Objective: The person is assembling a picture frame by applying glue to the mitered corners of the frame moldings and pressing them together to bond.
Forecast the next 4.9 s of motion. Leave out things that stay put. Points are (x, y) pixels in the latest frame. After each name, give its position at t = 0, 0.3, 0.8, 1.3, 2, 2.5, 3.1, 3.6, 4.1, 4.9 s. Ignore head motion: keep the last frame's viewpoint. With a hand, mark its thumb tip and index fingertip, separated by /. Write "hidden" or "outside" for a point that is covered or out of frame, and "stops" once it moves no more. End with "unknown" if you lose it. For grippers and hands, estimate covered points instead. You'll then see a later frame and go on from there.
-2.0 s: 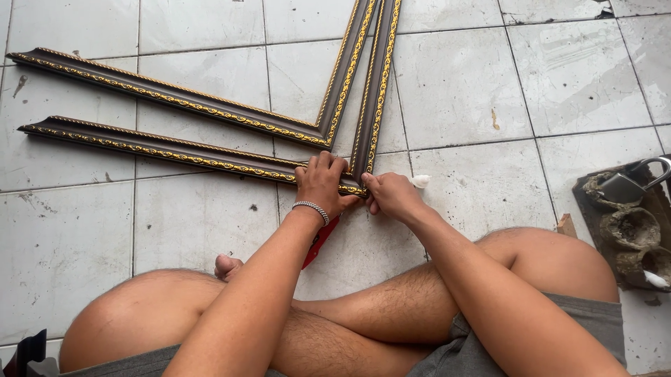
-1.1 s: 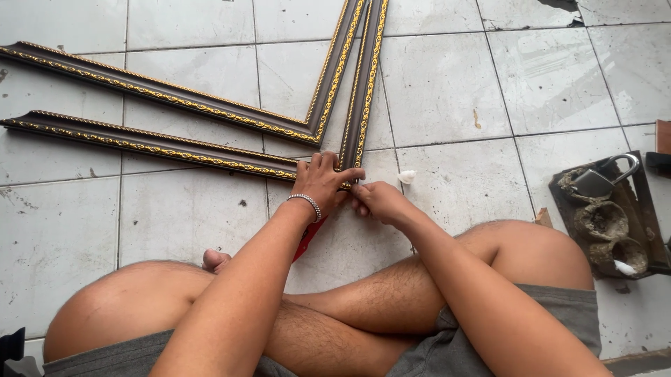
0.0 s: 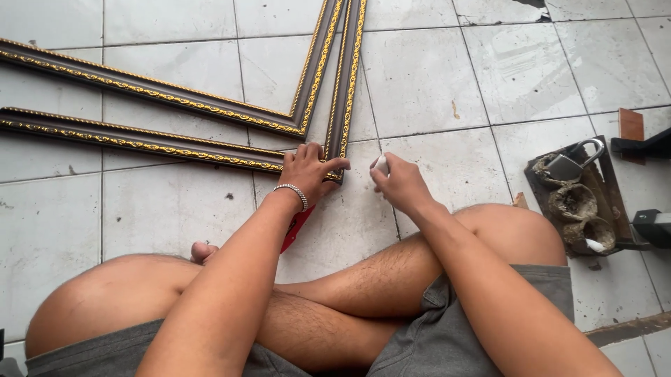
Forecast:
small white glue bottle: (381, 164) (358, 188) (356, 191) (355, 189) (355, 188) (355, 188) (355, 188) (355, 187) (399, 154) (397, 157)
right hand: (374, 174)/(375, 171) (355, 199)/(361, 194) (348, 198)/(359, 196) (345, 195)/(356, 198) (346, 192)/(352, 210) (345, 192)/(352, 210) (345, 192)/(352, 210) (346, 191)/(353, 210) (394, 162)/(395, 151) (376, 172)/(381, 170)

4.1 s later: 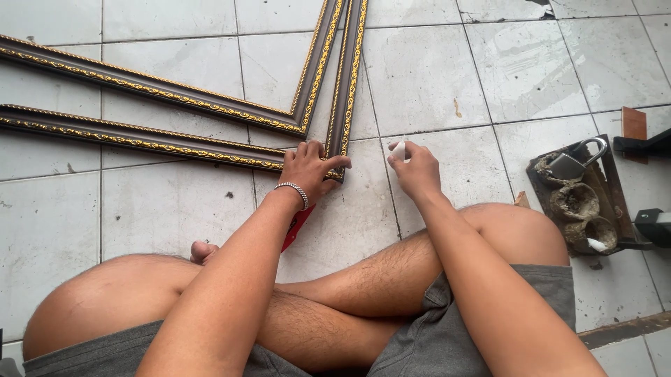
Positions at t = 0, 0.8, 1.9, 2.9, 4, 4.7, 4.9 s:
left hand: (337, 184)/(345, 162) (337, 183)/(345, 162) (335, 183)/(343, 162) (334, 182)/(343, 162) (343, 170)/(335, 155) (326, 179)/(319, 138) (321, 179)/(312, 138)
right hand: (394, 160)/(395, 148) (376, 171)/(381, 168) (353, 184)/(355, 190) (349, 174)/(348, 191) (362, 169)/(362, 191) (344, 157)/(341, 166) (362, 149)/(345, 177)

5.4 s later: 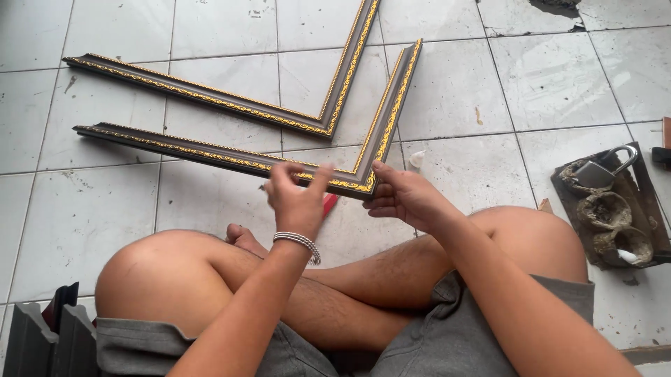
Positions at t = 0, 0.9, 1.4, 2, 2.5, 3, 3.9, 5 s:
L-shaped dark frame molding with gold trim: (365, 184) (369, 177) (350, 171) (356, 153) (345, 153) (329, 154) (333, 163) (334, 163)
small white glue bottle: (416, 159) (416, 159) (416, 159) (416, 159) (416, 159) (405, 156) (381, 147) (374, 165)
left hand: (335, 164)/(303, 168) (317, 161)/(291, 157) (324, 129)/(302, 77) (349, 158)/(338, 83) (349, 166)/(351, 130) (332, 164)/(334, 135) (334, 171)/(339, 149) (336, 167)/(340, 150)
right hand: (378, 164)/(370, 184) (380, 157)/(379, 154) (368, 187)/(370, 164) (359, 173)/(365, 139) (345, 177)/(354, 140) (424, 176)/(408, 155) (374, 156)/(368, 149) (360, 175)/(362, 170)

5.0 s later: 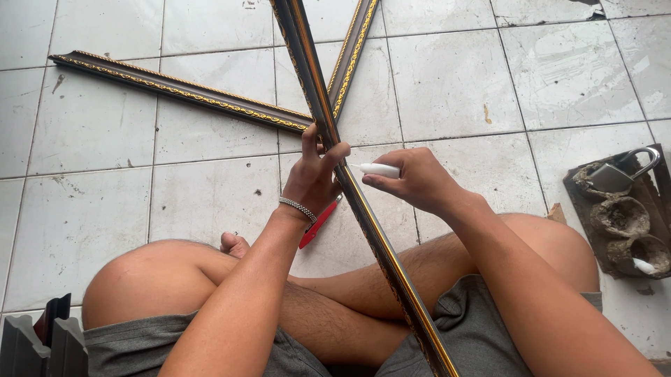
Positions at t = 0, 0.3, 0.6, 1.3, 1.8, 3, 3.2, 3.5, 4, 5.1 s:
L-shaped dark frame molding with gold trim: (340, 165) (340, 166) (341, 167) (341, 167) (342, 167) (335, 162) (329, 158) (326, 155) (325, 152) (353, 162)
small white glue bottle: (382, 170) (381, 170) (381, 169) (380, 170) (379, 169) (416, 149) (412, 163) (412, 171) hidden hidden
left hand: (342, 169)/(346, 152) (341, 169)/(346, 152) (341, 169)/(346, 152) (340, 170)/(346, 152) (339, 170)/(347, 152) (334, 163)/(340, 146) (333, 162)/(336, 142) (334, 164)/(330, 139) (334, 160)/(329, 133) (342, 129)/(307, 122)
right hand: (367, 180)/(369, 174) (366, 180)/(368, 173) (363, 178)/(369, 176) (364, 177)/(372, 182) (363, 177)/(371, 182) (412, 155)/(411, 145) (409, 177)/(407, 160) (415, 182)/(407, 166) (388, 206)/(382, 150) (394, 168)/(385, 142)

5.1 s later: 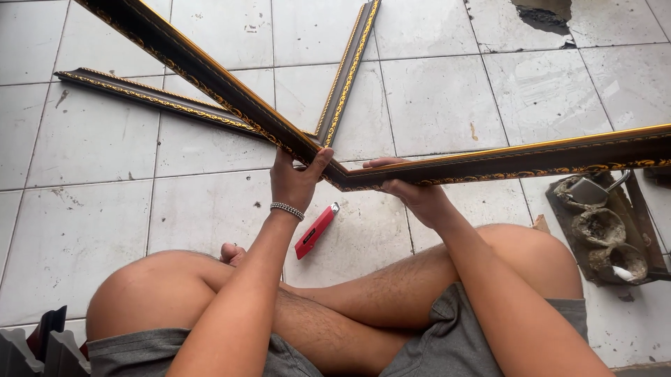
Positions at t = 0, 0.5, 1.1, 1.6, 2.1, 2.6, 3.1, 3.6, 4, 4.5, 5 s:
L-shaped dark frame molding with gold trim: (344, 180) (339, 184) (408, 131) (413, 149) (411, 160) (405, 171) (358, 175) (353, 179) (346, 183) stops
small white glue bottle: hidden hidden (416, 183) (416, 183) hidden hidden hidden (406, 178) (372, 182) (368, 190) (369, 187)
left hand: (333, 149)/(301, 142) (324, 140)/(303, 136) (372, 179)/(358, 136) (370, 181)/(362, 138) (371, 183)/(367, 146) (378, 189)/(378, 152) (356, 167)/(351, 157) (325, 167)/(310, 166) (320, 172)/(308, 177) stops
right hand: (383, 185)/(374, 161) (378, 188)/(371, 161) (449, 152)/(466, 127) (444, 153)/(458, 133) (434, 155)/(448, 136) (421, 150)/(431, 140) (375, 160)/(379, 134) (401, 184)/(401, 173) (364, 193)/(371, 188) (360, 198)/(364, 191) (356, 193)/(362, 189)

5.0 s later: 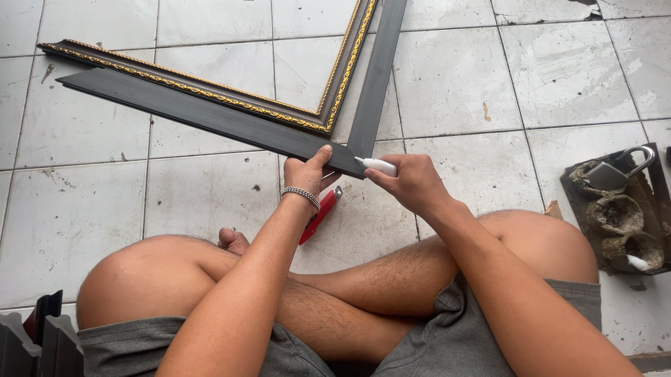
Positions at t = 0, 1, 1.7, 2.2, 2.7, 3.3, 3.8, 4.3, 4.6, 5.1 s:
small white glue bottle: (381, 167) (382, 168) (385, 171) (386, 171) (388, 174) (404, 150) (422, 168) stops
right hand: (368, 173)/(373, 168) (365, 173)/(378, 185) (370, 176)/(383, 188) (371, 177)/(383, 188) (374, 180)/(387, 192) (404, 151)/(400, 167) (425, 180)/(418, 166) (396, 140)/(399, 167) (361, 163)/(374, 175) (372, 173)/(386, 168)

